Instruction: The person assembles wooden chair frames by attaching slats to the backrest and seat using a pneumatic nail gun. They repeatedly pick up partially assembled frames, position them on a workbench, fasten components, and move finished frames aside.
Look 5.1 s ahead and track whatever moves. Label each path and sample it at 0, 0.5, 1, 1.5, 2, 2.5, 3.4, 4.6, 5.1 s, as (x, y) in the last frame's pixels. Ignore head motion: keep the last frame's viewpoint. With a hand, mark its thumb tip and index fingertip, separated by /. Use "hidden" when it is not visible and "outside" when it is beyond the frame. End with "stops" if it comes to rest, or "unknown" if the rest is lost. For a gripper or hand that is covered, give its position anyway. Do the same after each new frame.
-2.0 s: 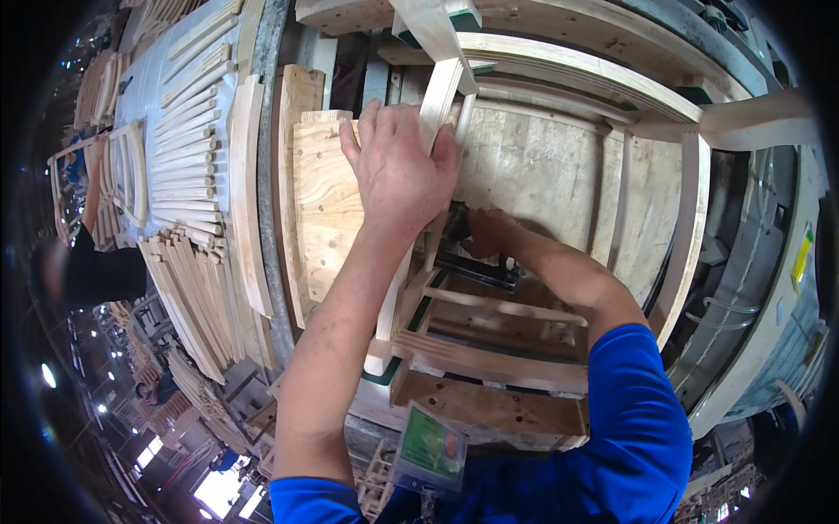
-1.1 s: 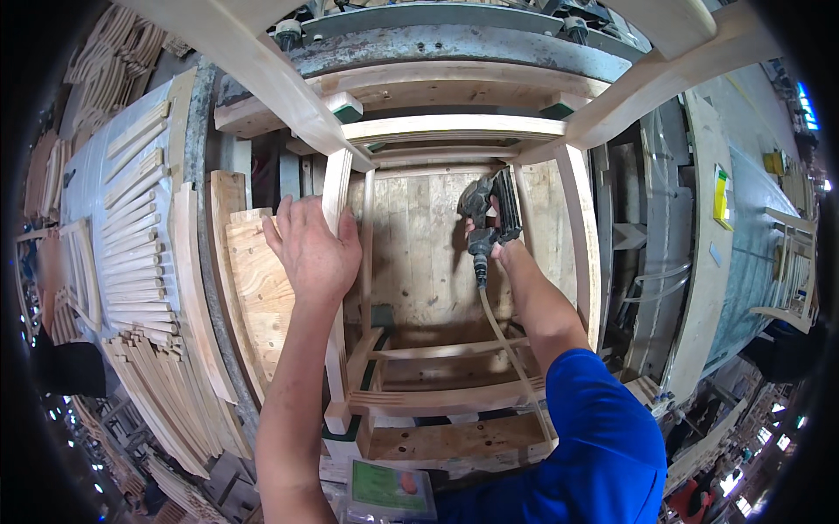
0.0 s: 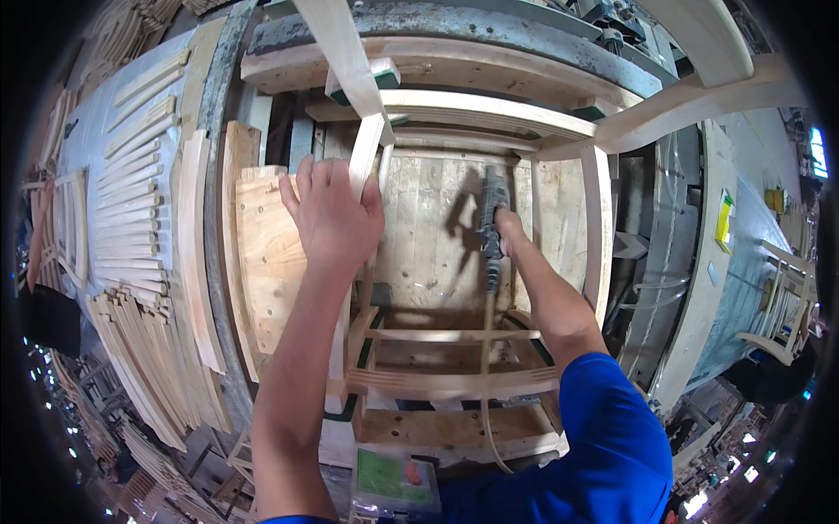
pneumatic nail gun: (492, 216) (500, 254) (505, 260) (519, 267) (663, 386) (688, 369) (681, 383) stops
wooden chair frame: (478, 210) (478, 210) (478, 210) (478, 210) (478, 210) (478, 210) (495, 173) hidden hidden
left hand: (366, 182)/(341, 167) (368, 178)/(347, 162) (369, 179)/(348, 161) (373, 177)/(356, 159) (355, 206)/(317, 157) (344, 261)/(318, 209) (349, 247)/(330, 200) unknown
right hand: (496, 193)/(483, 207) (480, 277)/(481, 270) (489, 285)/(488, 277) (500, 283)/(496, 268) (677, 379)/(692, 359) (671, 384)/(683, 377) (582, 291)/(590, 270) unknown

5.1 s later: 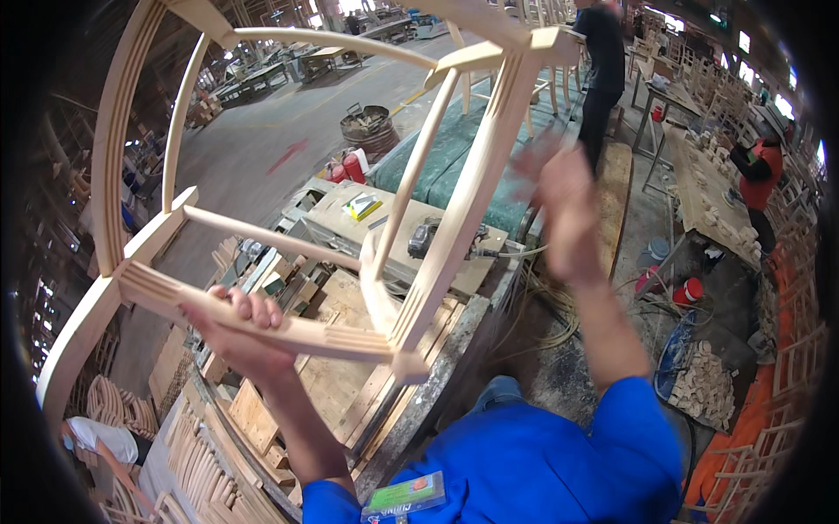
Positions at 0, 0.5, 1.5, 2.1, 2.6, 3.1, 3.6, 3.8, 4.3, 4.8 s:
wooden chair frame: (275, 196) (456, 100) (476, 78) (481, 89) stops
left hand: (186, 310)/(223, 291) (439, 125)/(455, 141) (475, 146)/(467, 150) (432, 336)/(423, 341) (505, 475)/(504, 474) outside/(585, 519) outside outside unknown
right hand: (512, 180)/(507, 135) (570, 145)/(575, 145) (530, 102)/(535, 104) (519, 99)/(520, 110) (451, 279)/(447, 278) (511, 480)/(501, 478) outside outside outside outside

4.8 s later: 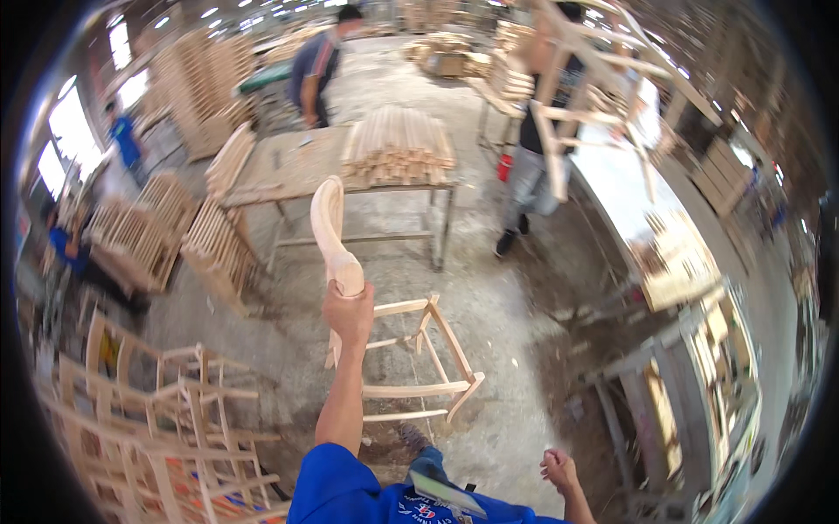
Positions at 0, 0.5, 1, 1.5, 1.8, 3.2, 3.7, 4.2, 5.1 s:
wooden chair frame: (387, 327) (550, 428) (692, 483) (759, 404) (785, 374) (743, 378) (734, 380) (713, 380) (711, 378)
left hand: (366, 286)/(350, 283) (618, 489)/(614, 470) unknown
right hand: (546, 457)/(543, 457) outside outside unknown

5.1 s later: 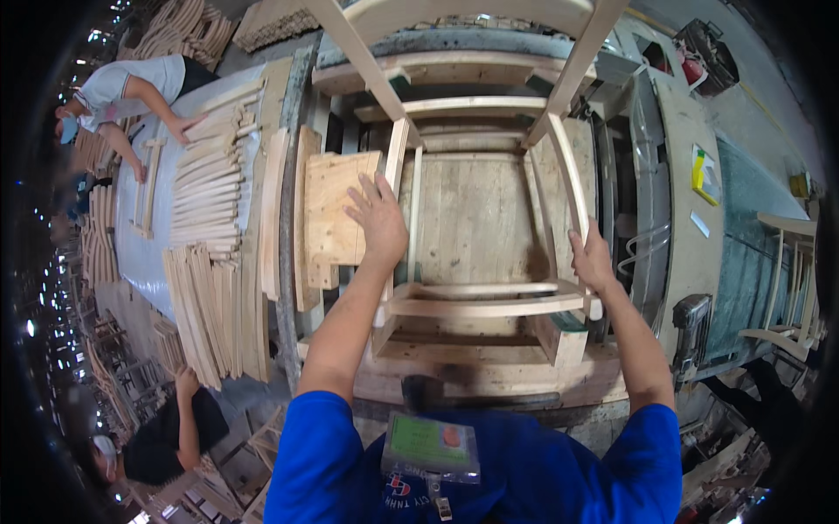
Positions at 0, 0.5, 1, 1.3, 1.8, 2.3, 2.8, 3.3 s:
wooden chair frame: (482, 177) (471, 180) (469, 187) (465, 180) (470, 174) stops
left hand: (388, 218)/(374, 177) (382, 208)/(373, 169) (376, 214)/(364, 176) (389, 209)/(354, 176) (382, 210)/(350, 177) (385, 200)/(343, 175) (386, 193)/(342, 172) unknown
right hand: (573, 235)/(579, 220) (571, 225)/(578, 217) (558, 237)/(565, 229) (595, 236)/(579, 236) (582, 240)/(555, 250) (573, 223)/(570, 217) (677, 358)/(686, 361) (664, 371)/(673, 377)

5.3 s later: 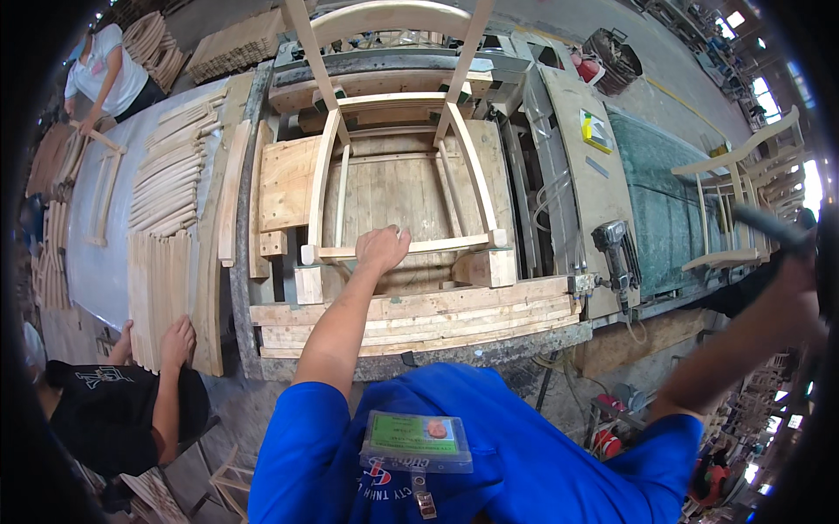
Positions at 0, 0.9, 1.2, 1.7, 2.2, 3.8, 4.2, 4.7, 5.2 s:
pneumatic nail gun: (616, 255) (616, 255) (616, 255) (615, 252) (615, 253) (495, 216) (495, 216) (455, 159) (447, 131)
black mallet: hidden (422, 325) (413, 331) (326, 330) stops
left hand: (406, 230)/(395, 237) (407, 229)/(401, 227) (408, 282)/(403, 272) (378, 344)/(381, 337) (403, 317)/(395, 302) (498, 212)/(522, 213) (499, 215)/(525, 213) (405, 165)/(421, 164) (404, 133)/(415, 135)

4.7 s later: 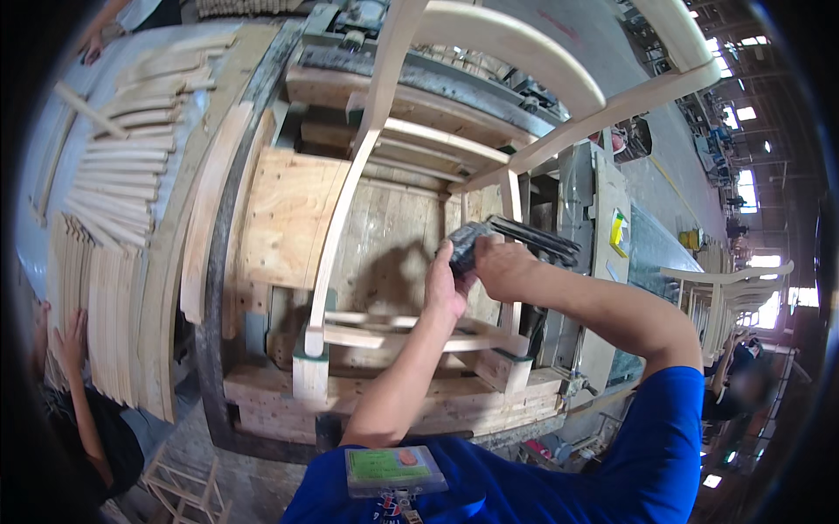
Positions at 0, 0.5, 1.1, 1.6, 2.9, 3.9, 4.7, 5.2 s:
pneumatic nail gun: (498, 246) (495, 196) (498, 211) (442, 158) (400, 314) (392, 314) (395, 230) (380, 215)
left hand: (445, 240)/(460, 240) (445, 186)/(454, 191) (449, 205)/(464, 215) (392, 174)/(416, 166) (366, 316)/(376, 316) (371, 323)/(378, 324) (366, 179)/(349, 158) (362, 183)/(344, 165)
right hand: (488, 277)/(494, 263) (466, 226)/(471, 218) (485, 249)/(484, 230) (441, 198)/(425, 182) (410, 278)/(388, 288) (404, 280)/(384, 291) (389, 221)/(383, 235) (370, 203)/(363, 218)

